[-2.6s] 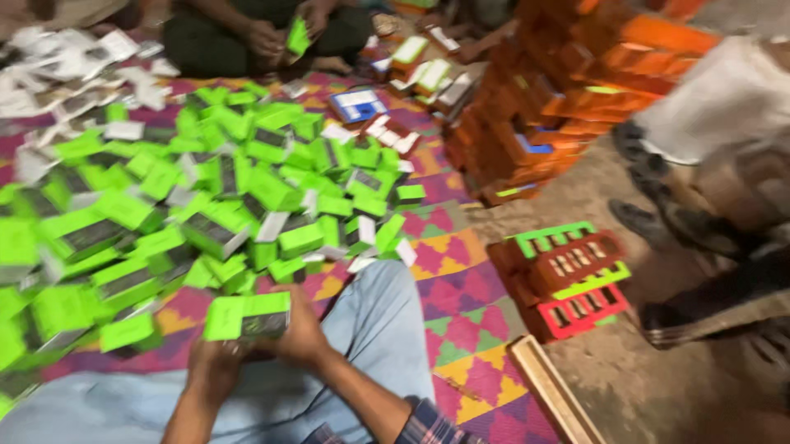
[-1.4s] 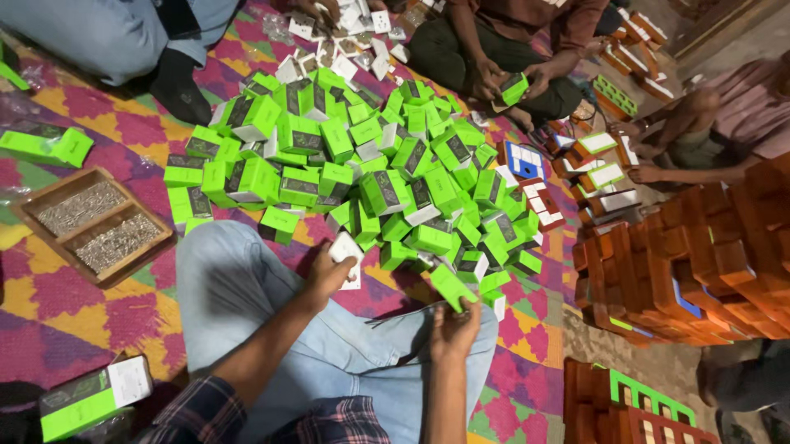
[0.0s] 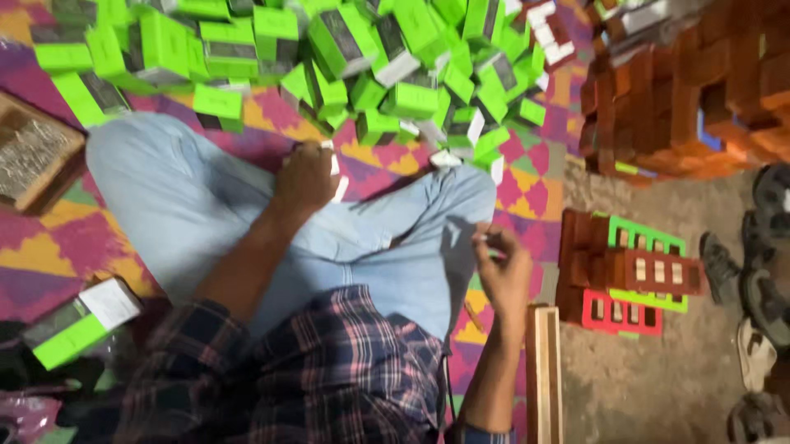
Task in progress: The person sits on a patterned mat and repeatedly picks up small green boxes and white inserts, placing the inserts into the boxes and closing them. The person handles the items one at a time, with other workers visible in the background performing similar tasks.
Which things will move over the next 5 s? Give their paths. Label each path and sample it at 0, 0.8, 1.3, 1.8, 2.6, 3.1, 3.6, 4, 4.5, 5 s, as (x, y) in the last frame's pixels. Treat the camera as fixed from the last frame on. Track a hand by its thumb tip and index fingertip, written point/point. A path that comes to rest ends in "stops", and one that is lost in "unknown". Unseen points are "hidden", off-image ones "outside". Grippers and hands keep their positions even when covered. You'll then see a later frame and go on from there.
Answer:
white socket insert: (328, 160) (312, 176) stops
small green and black box: hidden (376, 136) (348, 181) (348, 187) (344, 187) (343, 193) (345, 186) (349, 198) (353, 217) (357, 214)
left hand: (339, 179)/(332, 161) (364, 188)/(342, 123) (354, 210)/(363, 154) (348, 213)/(365, 162) (336, 217)/(360, 165) (329, 227)/(356, 179) (347, 193)/(362, 168) (352, 194)/(364, 197) (369, 206)/(362, 214) (364, 212)/(369, 202)
right hand: (475, 239)/(478, 231) (380, 145)/(395, 130) (349, 210)/(368, 157) (348, 209)/(370, 171) (357, 213)/(367, 167) (371, 214)/(363, 177) (372, 205)/(374, 173) (403, 172)/(400, 166) (384, 174)/(384, 175) (385, 172)/(398, 174)

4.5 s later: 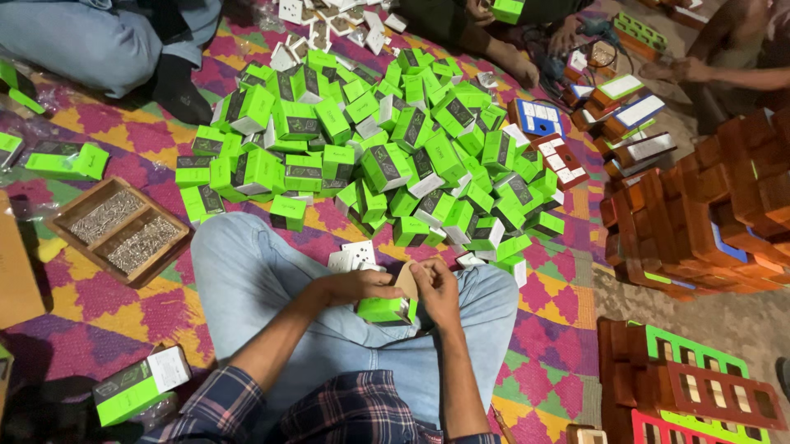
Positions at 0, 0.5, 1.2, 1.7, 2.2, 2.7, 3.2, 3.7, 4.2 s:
small green and black box: (386, 306) (390, 303) (385, 290) (384, 292) (384, 274) (388, 266) (395, 267) (398, 269) (414, 276)
white socket insert: hidden hidden hidden (391, 288) (391, 270) (394, 267) (398, 269) (399, 268) (403, 277)
left hand: (400, 295)/(394, 303) (396, 302)/(401, 295) (393, 284)/(387, 280) (377, 277)/(381, 273) (369, 253)/(379, 255) (374, 256)/(387, 247) (377, 252)/(391, 243) (384, 261)/(395, 249) (390, 278)/(394, 258)
right hand: (415, 270)/(415, 271) (416, 267)/(427, 268) (396, 285)/(415, 252) (413, 290)/(417, 254) (418, 280)/(428, 246) (420, 275)/(422, 256) (419, 272)/(419, 256) (427, 268)/(401, 260) (426, 268)/(408, 257)

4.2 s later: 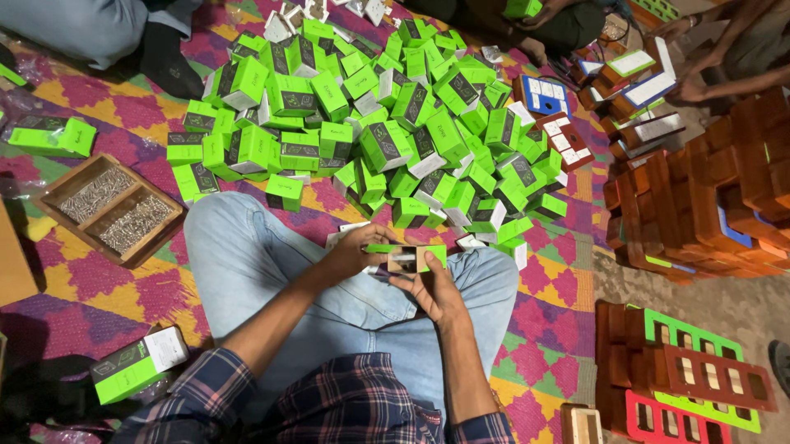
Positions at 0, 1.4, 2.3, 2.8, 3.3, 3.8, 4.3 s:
small green and black box: (413, 259) (483, 257) (470, 246) (466, 242) (495, 232) hidden hidden
white socket insert: (402, 259) (371, 235) (371, 242) (371, 236) (372, 229) (379, 243) hidden
left hand: (389, 260)/(393, 240) (376, 239)/(372, 226) (372, 241)/(367, 221) (370, 247)/(369, 213) (367, 258)/(356, 214) (391, 264)/(385, 219) (355, 210)/(339, 191)
right hand: (426, 251)/(408, 240) (487, 250)/(483, 244) (491, 251)/(471, 243) (465, 249)/(462, 233) (475, 245)/(510, 233) (283, 96)/(301, 25) (368, 200)/(377, 184)

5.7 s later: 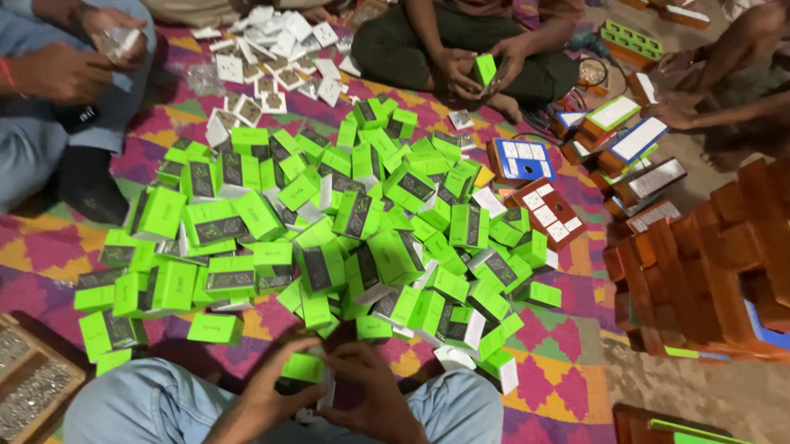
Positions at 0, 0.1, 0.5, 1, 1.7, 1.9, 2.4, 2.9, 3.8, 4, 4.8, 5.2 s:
small green and black box: (305, 370) (307, 371) (302, 373) (309, 370) (316, 354) (338, 333) (341, 343) (342, 345) (345, 347) (345, 349) (366, 347) (371, 346)
left hand: (318, 393)/(310, 344) (322, 391)/(319, 355) (322, 391)/(317, 368) (326, 391)/(317, 363) (333, 367)/(325, 345) (353, 360)/(344, 329) (356, 345)/(351, 330) (352, 348)/(354, 334) (354, 347)/(349, 332) (358, 350)/(349, 337) (371, 337)/(360, 331) (371, 336)/(358, 328)
right hand: (325, 416)/(324, 357) (328, 417)/(326, 362) (333, 405)/(324, 361) (329, 404)/(327, 349) (340, 372)/(338, 341) (357, 370)/(360, 334) (361, 378)/(369, 337) (364, 378)/(369, 337) (362, 376)/(367, 337) (363, 372)/(369, 335) (385, 365)/(385, 335) (395, 356)/(395, 334)

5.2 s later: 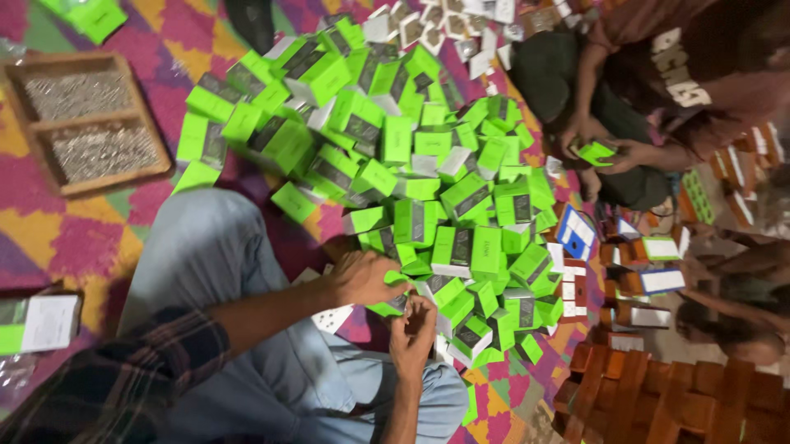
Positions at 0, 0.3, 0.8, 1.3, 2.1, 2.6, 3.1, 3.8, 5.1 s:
small green and black box: (393, 294) (394, 298) (391, 300) (389, 296) (368, 302) (353, 291) (370, 292) (371, 279) (354, 311)
left hand: (408, 288)/(395, 273) (409, 291)/(396, 275) (404, 295)/(396, 280) (401, 289)/(395, 268) (377, 295)/(370, 280) (366, 294)/(358, 278) (367, 273)/(366, 270) (379, 269)/(383, 264) (371, 295)/(353, 293)
right hand: (401, 315)/(414, 299) (398, 318)/(411, 301) (398, 318)/(412, 297) (400, 313)/(410, 298) (380, 319)/(392, 290) (366, 330)/(383, 294) (394, 318)/(408, 292) (388, 312)/(403, 287) (350, 344)/(382, 303)

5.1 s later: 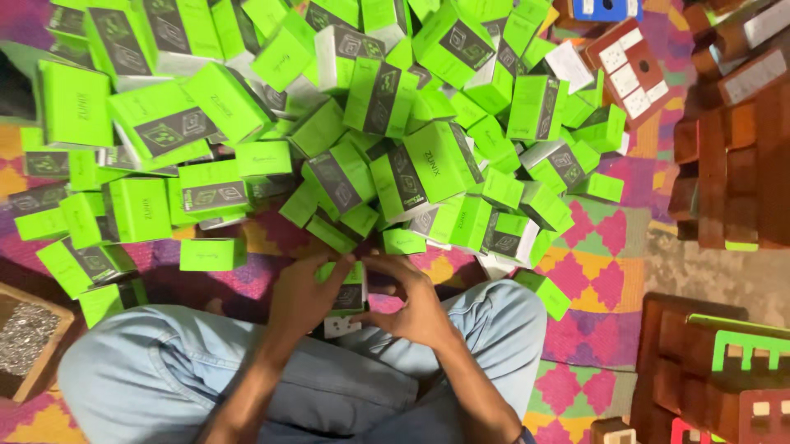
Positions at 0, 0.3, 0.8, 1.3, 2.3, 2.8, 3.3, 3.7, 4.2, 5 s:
small green and black box: (344, 285) (350, 283) (366, 284) (365, 279) (365, 375) (357, 378) (375, 340) (372, 331) (398, 332) (401, 291)
left hand: (349, 257)/(338, 259) (358, 257)/(349, 257) (372, 257)/(357, 256) (372, 256)/(359, 257) (372, 331)/(357, 325) (372, 334)/(358, 332) (381, 318)/(362, 312) (376, 307)/(368, 301) (379, 271)/(393, 266) (402, 283)/(395, 258)
right hand: (360, 324)/(366, 257) (358, 319)/(373, 265) (354, 321)/(384, 278) (363, 317)/(379, 261) (361, 424)/(378, 366) (369, 425)/(384, 383) (367, 366)/(393, 324) (388, 312)/(397, 309) (436, 362)/(459, 347) (420, 265)/(418, 249)

